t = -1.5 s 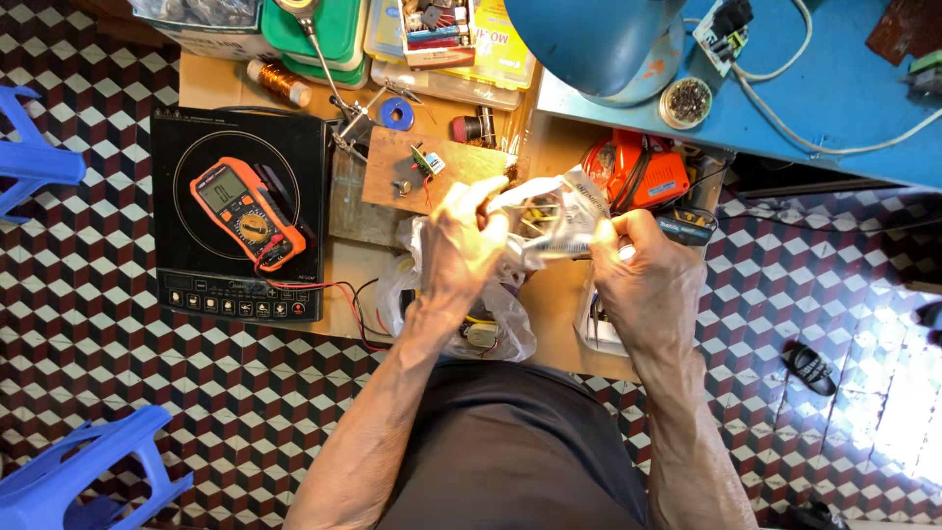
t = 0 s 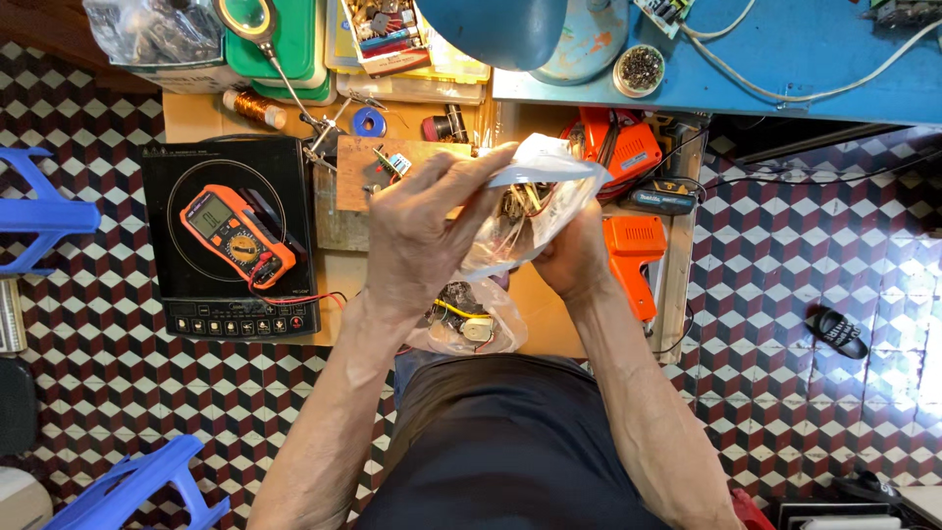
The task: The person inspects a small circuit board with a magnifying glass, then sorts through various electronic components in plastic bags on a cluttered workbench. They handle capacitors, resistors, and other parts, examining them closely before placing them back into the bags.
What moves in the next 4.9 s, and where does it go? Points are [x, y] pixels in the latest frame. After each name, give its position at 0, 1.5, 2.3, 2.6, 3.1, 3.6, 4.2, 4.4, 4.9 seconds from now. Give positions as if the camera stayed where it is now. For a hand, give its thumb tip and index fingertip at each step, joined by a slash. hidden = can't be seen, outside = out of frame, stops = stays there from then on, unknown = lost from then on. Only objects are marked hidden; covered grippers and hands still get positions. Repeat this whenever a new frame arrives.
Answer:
white printed plastic parts bag: [536, 203] [597, 204] [611, 201] [619, 204] [605, 206] [603, 202] [594, 226] [611, 230] [547, 197]
small grey pinned component: hidden hidden hidden hidden hidden hidden [417, 211] [445, 202] [435, 205]
left hand: [498, 186]/[507, 139] [556, 263]/[561, 197] [552, 276]/[536, 246] [566, 278]/[536, 258] [598, 230]/[562, 208] [564, 274]/[561, 244] [425, 200]/[423, 193] [443, 204]/[427, 184] [458, 202]/[530, 189]
right hand: [567, 173]/[535, 178] [595, 194]/[551, 169] [619, 185]/[580, 167] [616, 197]/[574, 175] [619, 187]/[580, 162] [621, 195]/[581, 169] [632, 204]/[596, 180] [642, 206]/[605, 182] [595, 190]/[573, 207]

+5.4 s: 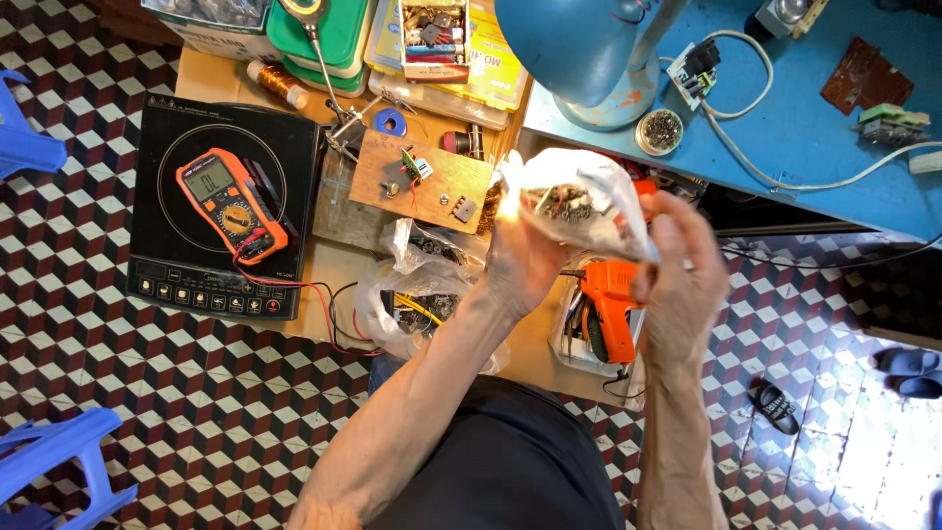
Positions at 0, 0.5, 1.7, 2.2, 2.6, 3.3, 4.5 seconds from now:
white printed plastic parts bag: [580, 203] [552, 182] [549, 176] [557, 188] [555, 185] [552, 189] [544, 205]
green and brown circuit board with potentiometer: hidden hidden hidden [554, 202] [547, 203] [553, 204] [626, 230]
left hand: [505, 171]/[572, 162] [487, 154]/[524, 143] [484, 145]/[533, 140] [488, 186]/[564, 166] [503, 139]/[575, 143] [505, 151]/[572, 150] [504, 171]/[561, 171]
right hand: [667, 225]/[654, 205] [588, 229]/[585, 199] [557, 207]/[572, 208] [550, 228]/[576, 233] [560, 215]/[581, 235] [570, 233]/[578, 219] [657, 238]/[644, 240]

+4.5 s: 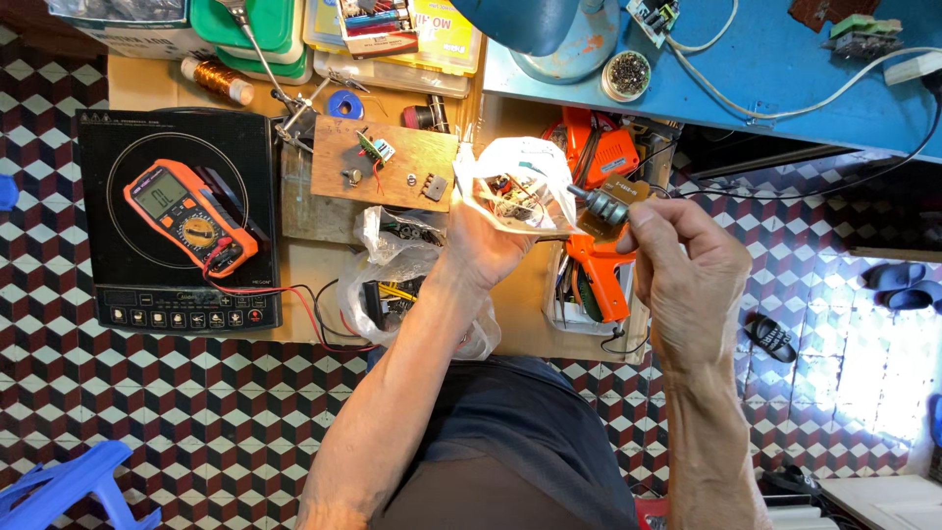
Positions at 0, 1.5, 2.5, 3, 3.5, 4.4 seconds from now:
white printed plastic parts bag: [518, 185] [532, 233] [528, 224] [532, 202] [527, 203] [551, 167]
green and brown circuit board with potentiometer: [609, 208] [617, 232] [560, 230] [586, 234] [526, 220] [530, 200]
left hand: [471, 154]/[531, 147] [484, 188]/[538, 196] [482, 198]/[522, 188] [476, 192]/[524, 182] [475, 191]/[520, 178] [514, 191]/[542, 163]
right hand: [643, 213]/[630, 217] [648, 239]/[628, 236] [575, 239]/[585, 236] [608, 239]/[617, 226] [565, 239]/[576, 207] [579, 217]/[565, 199]

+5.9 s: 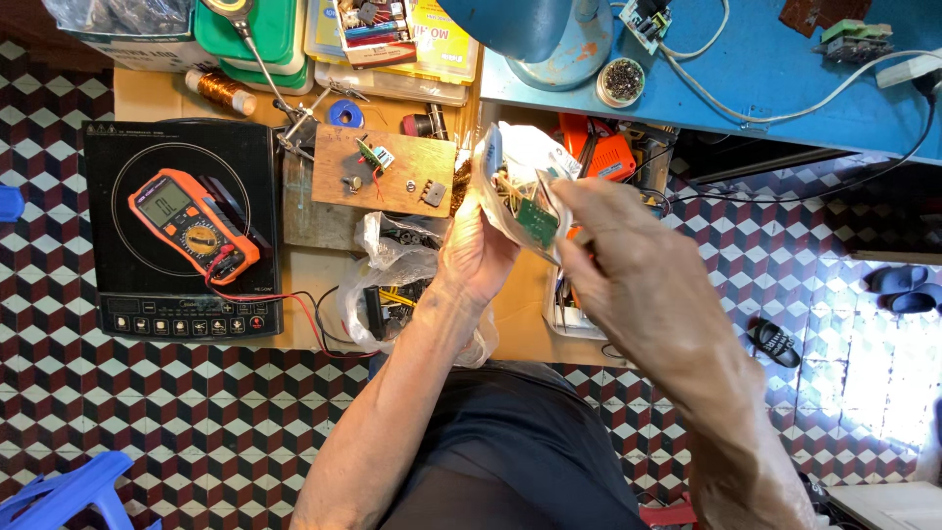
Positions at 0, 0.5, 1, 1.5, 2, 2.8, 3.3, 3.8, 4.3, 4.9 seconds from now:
white printed plastic parts bag: [524, 185] [510, 192] [509, 204] [503, 210] [448, 257] [272, 221] [251, 205] [329, 172] [459, 193] [531, 189]
green and brown circuit board with potentiometer: [537, 222] [526, 219] hidden hidden hidden [270, 236] [249, 224] [325, 190] [462, 223] [523, 207]
small white part with curly wires: hidden hidden hidden [510, 166] [451, 156] outside outside hidden hidden hidden
left hand: [478, 170]/[504, 155] [473, 177]/[492, 166] [470, 185]/[490, 170] [457, 196]/[482, 187] [404, 244]/[437, 231] [228, 220]/[263, 200] [197, 207]/[240, 189] [283, 166]/[312, 149] [421, 173]/[454, 165] [493, 209]/[499, 205]
right hand: [560, 239]/[557, 182] [532, 207]/[541, 206] [522, 210]/[539, 218] [531, 186]/[527, 181] [485, 170]/[481, 147] [229, 0]/outside [276, 66]/[277, 62] [277, 136]/[304, 125] [458, 200]/[487, 200] [574, 184]/[584, 208]

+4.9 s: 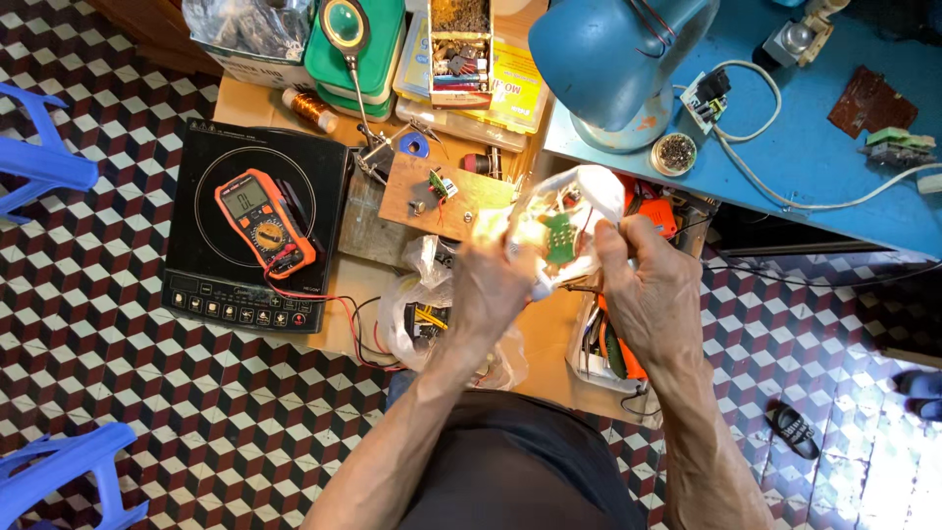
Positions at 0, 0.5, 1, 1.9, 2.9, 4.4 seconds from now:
white printed plastic parts bag: [567, 224] [554, 198] [535, 205] [522, 221] [544, 263] [553, 305]
green and brown circuit board with potentiometer: [558, 238] [538, 212] [541, 203] hidden hidden [556, 296]
metal potentiometer with green base: hidden hidden hidden hidden [534, 291] [583, 315]
left hand: [530, 237]/[535, 235] [524, 183]/[516, 185] [515, 176]/[516, 145] [499, 221]/[507, 186] [510, 277]/[522, 231] [544, 300]/[548, 290]
right hand: [606, 224]/[613, 246] [583, 238]/[586, 217] [550, 254]/[543, 231] [534, 268]/[510, 231] [538, 309]/[557, 308] [605, 314]/[593, 314]

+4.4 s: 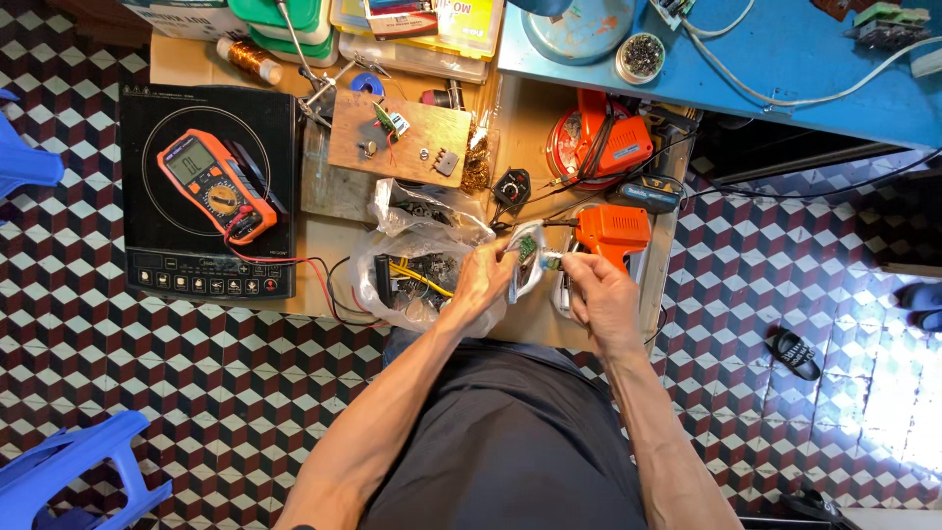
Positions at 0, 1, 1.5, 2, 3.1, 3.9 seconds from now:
metal potentiometer with green base: [551, 262] [513, 184] [514, 180] stops
small component with white knob: hidden [584, 254] [570, 244] [590, 260] [583, 225] [574, 232]
left hand: [514, 252]/[519, 243] [517, 199]/[514, 165] [489, 181]/[504, 158] [486, 179]/[514, 161] [497, 193]/[511, 168] [513, 201]/[515, 163]
right hand: [573, 258]/[562, 260] [597, 214]/[575, 226] [585, 227]/[573, 216] [588, 209]/[574, 210] [548, 194]/[544, 193] [537, 206]/[539, 198]

